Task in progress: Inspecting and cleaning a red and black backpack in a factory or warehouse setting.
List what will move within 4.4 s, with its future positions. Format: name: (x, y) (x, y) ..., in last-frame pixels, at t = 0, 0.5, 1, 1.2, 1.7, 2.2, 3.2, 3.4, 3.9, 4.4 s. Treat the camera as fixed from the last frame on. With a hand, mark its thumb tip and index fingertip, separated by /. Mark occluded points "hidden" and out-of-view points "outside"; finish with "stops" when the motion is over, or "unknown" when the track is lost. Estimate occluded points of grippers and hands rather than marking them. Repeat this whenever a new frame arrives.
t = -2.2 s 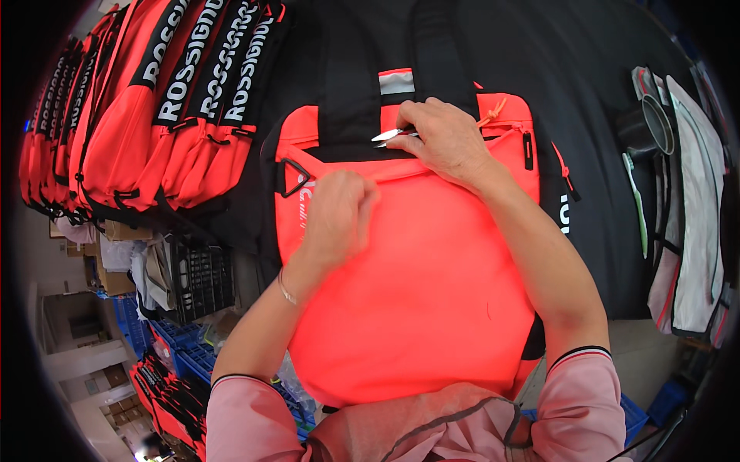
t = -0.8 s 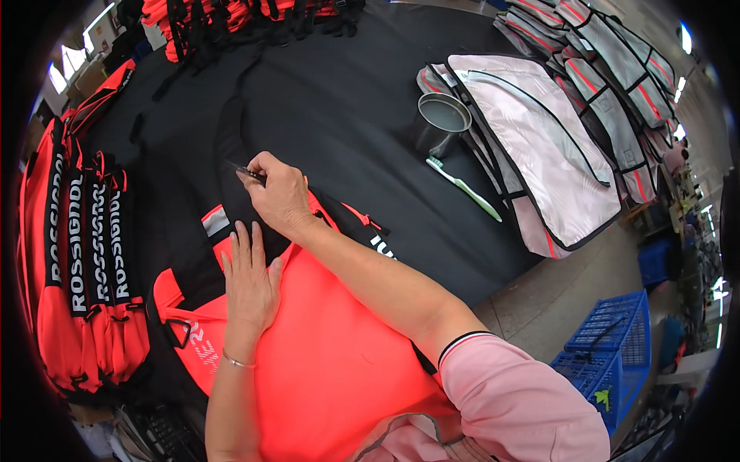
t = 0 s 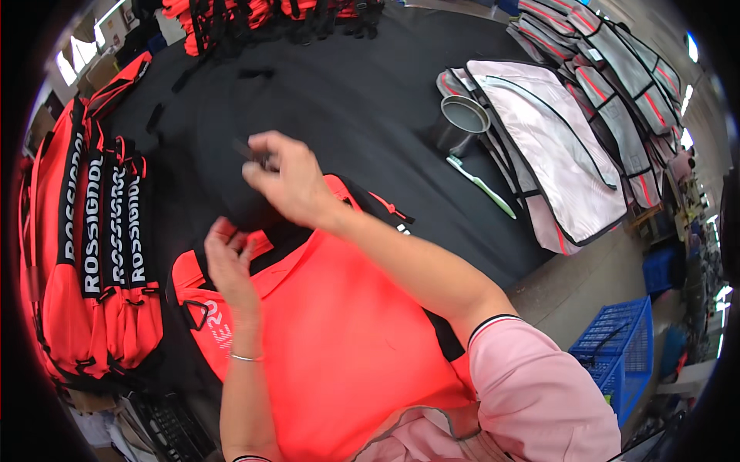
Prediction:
red and black backpack: (330, 323) (346, 347) (333, 360) (326, 360) (323, 356) (322, 351) (339, 384) (336, 374) (337, 381) (317, 375)
black-handled thread snips: (257, 156) (365, 234) (354, 288) (360, 296) (386, 335) (392, 327) (430, 379) (432, 402) (438, 390) (404, 407)
left hand: (211, 237)/(220, 217) (270, 251)/(261, 236) (359, 345)/(349, 328) (362, 355)/(347, 347) (358, 351)/(352, 339) (358, 349)/(353, 337) (360, 436)/(359, 422) (383, 421)/(376, 416) (384, 421)/(379, 403) (392, 425)/(385, 408)
right hand: (248, 174)/(252, 153) (327, 247)/(324, 216) (338, 298)/(343, 306) (349, 314)/(353, 322) (388, 343)/(393, 329) (387, 338)/(393, 328) (416, 391)/(411, 379) (418, 415)/(414, 402) (421, 404)/(417, 381) (410, 408)/(401, 396)

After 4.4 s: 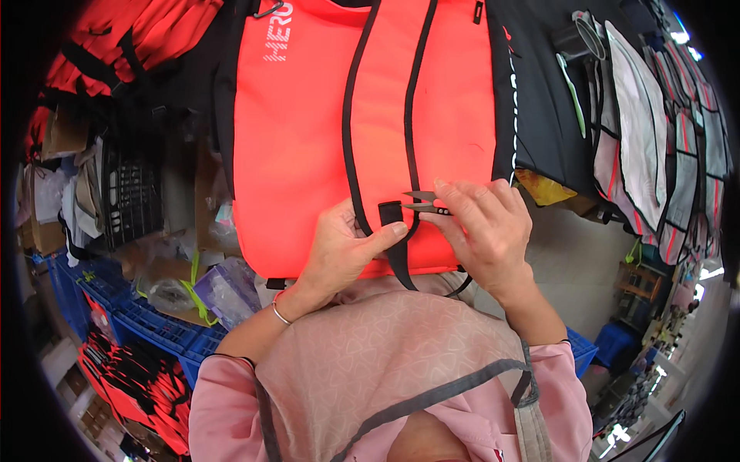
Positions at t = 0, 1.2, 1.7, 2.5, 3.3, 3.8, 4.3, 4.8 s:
black-handled thread snips: (432, 203) (419, 203) (419, 201) (443, 164) (411, 258) (450, 240) (463, 227) (434, 251)
left hand: (402, 224)/(402, 203) (407, 227)/(403, 202) (406, 225)/(401, 201) (403, 226)/(400, 201) (379, 206)/(395, 198) (389, 214)/(400, 206) (386, 206)/(399, 201) (384, 205)/(398, 200)
right hand: (433, 214)/(444, 182) (434, 212)/(431, 194) (436, 213)/(431, 184) (432, 192)/(440, 167) (422, 241)/(414, 223) (428, 227)/(428, 227) (430, 222)/(432, 215) (419, 223)/(422, 210)

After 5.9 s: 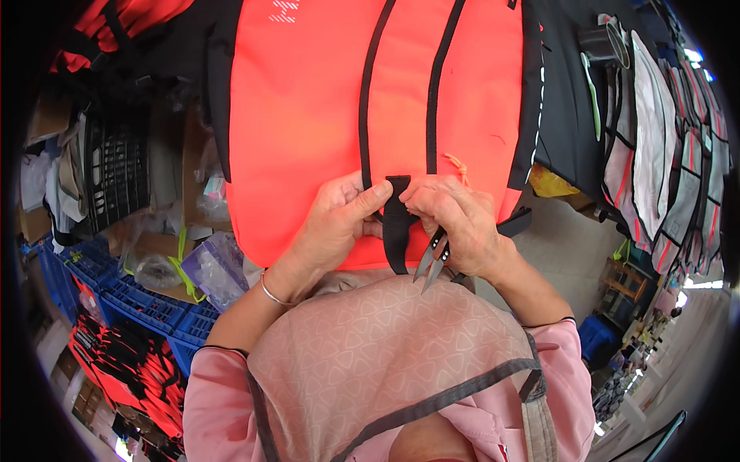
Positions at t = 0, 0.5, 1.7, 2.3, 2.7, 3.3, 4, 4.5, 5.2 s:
red and black backpack: (376, 79) (377, 84) (376, 82) (381, 90) (379, 83) (385, 77) (396, 71) stops
black-handled thread snips: (436, 253) (482, 218) (516, 119) (509, 123) (509, 125) (465, 107) hidden outside outside
right hand: (417, 215)/(415, 202) (459, 219)/(458, 216) (499, 113)/(491, 114) (491, 116)/(486, 116) (489, 113)/(486, 111) (443, 104)/(451, 96) unknown

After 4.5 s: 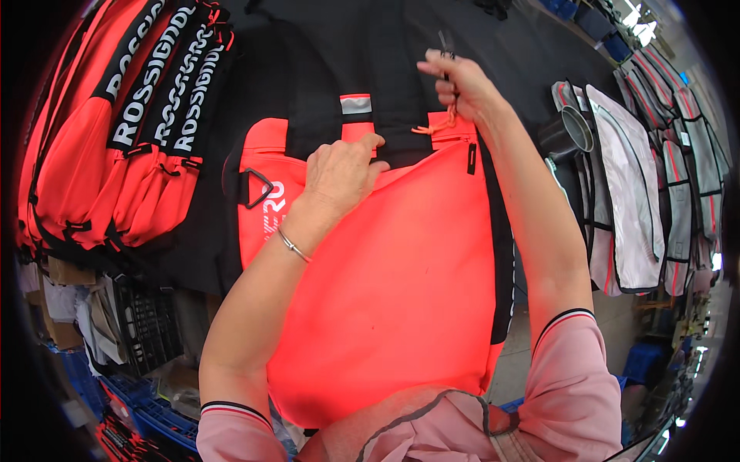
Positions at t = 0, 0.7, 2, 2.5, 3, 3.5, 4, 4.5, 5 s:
red and black backpack: (372, 266) (373, 264) (375, 263) (377, 265) (381, 265) (385, 267) (390, 263) (407, 257) (381, 266)
black-handled thread snips: (447, 58) (446, 77) (414, 148) (457, 181) (448, 188) (445, 189) (444, 189) (509, 138) (478, 147)
left hand: (384, 157)/(375, 143) (389, 154)/(380, 154) (374, 157)/(366, 160) (428, 178)/(423, 182) (418, 131)/(417, 105) (395, 128)/(392, 119) (428, 144)/(434, 121) (428, 245)/(399, 287) (441, 263)/(432, 201)
right hand: (428, 51)/(426, 58) (422, 84)/(418, 82) (414, 151)/(422, 140) (459, 183)/(454, 168) (453, 186)/(450, 176) (449, 186)/(450, 176) (451, 188)/(449, 174) (488, 129)/(477, 125) (457, 146)/(467, 135)

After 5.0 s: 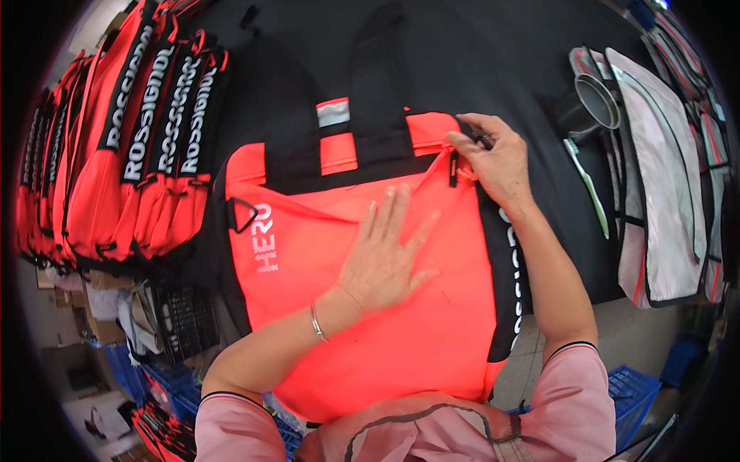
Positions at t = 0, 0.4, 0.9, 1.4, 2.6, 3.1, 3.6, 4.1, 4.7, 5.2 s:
red and black backpack: (364, 271) (368, 266) (366, 267) (361, 265) (360, 269) (355, 265) (359, 264) (353, 262) stops
black-handled thread snips: (476, 134) (478, 132) (476, 131) (475, 129) (478, 140) (479, 139) (277, 108) (287, 167) (275, 185) (301, 137)
left hand: (437, 266)/(423, 200) (355, 195)/(356, 184) (344, 176)/(340, 175) (403, 240)/(399, 206) (260, 181)/(253, 172) (251, 202)/(248, 201) (270, 192)/(265, 182) (257, 189)/(253, 191) (256, 189)/(254, 191) (297, 235)/(291, 237)
right hand: (451, 135)/(463, 121) (459, 132)/(467, 121) (457, 129)/(463, 116) (457, 128)/(462, 116) (456, 137)/(460, 120) (458, 136)/(460, 119) (268, 122)/(278, 104) (289, 171)/(299, 157) (280, 188)/(288, 175) (300, 147)/(314, 133)

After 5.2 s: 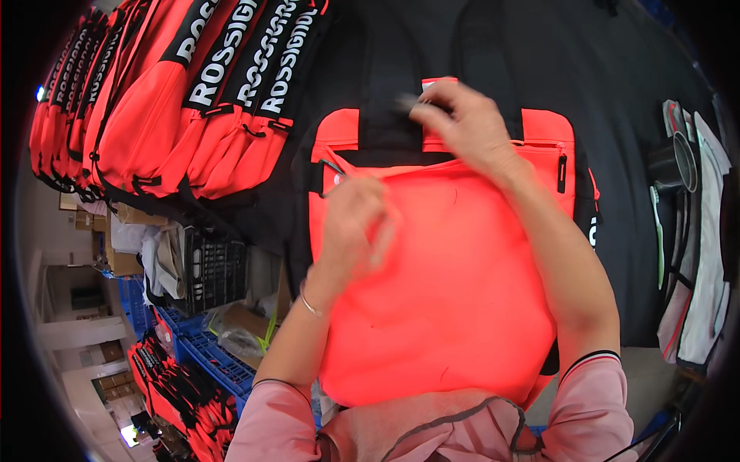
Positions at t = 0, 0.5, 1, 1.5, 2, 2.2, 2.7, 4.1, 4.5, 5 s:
red and black backpack: (445, 254) (440, 257) (439, 258) (424, 269) (386, 297) (376, 310) (368, 313) (355, 324) (344, 343) (342, 342)
black-handled thread snips: (416, 104) (456, 86) (423, 116) (468, 97) (361, 201) (340, 205) (341, 218) (292, 251) (272, 272) (283, 253)
left hand: (392, 212)/(387, 213) (419, 270)/(410, 259) (421, 226)/(421, 190) (339, 314)/(344, 294) (323, 273)/(299, 263) (327, 283)/(308, 282) (300, 278)/(300, 267) (321, 284)/(328, 264) (311, 316)/(305, 293) (292, 292)/(310, 281)
right hand: (415, 115)/(430, 104) (432, 88)/(438, 97) (404, 130)/(428, 118) (442, 98)/(457, 108) (331, 205)/(368, 218) (320, 212)/(354, 231) (315, 223)/(353, 235) (293, 264)/(294, 242) (274, 282)/(276, 257) (287, 267)/(282, 248)

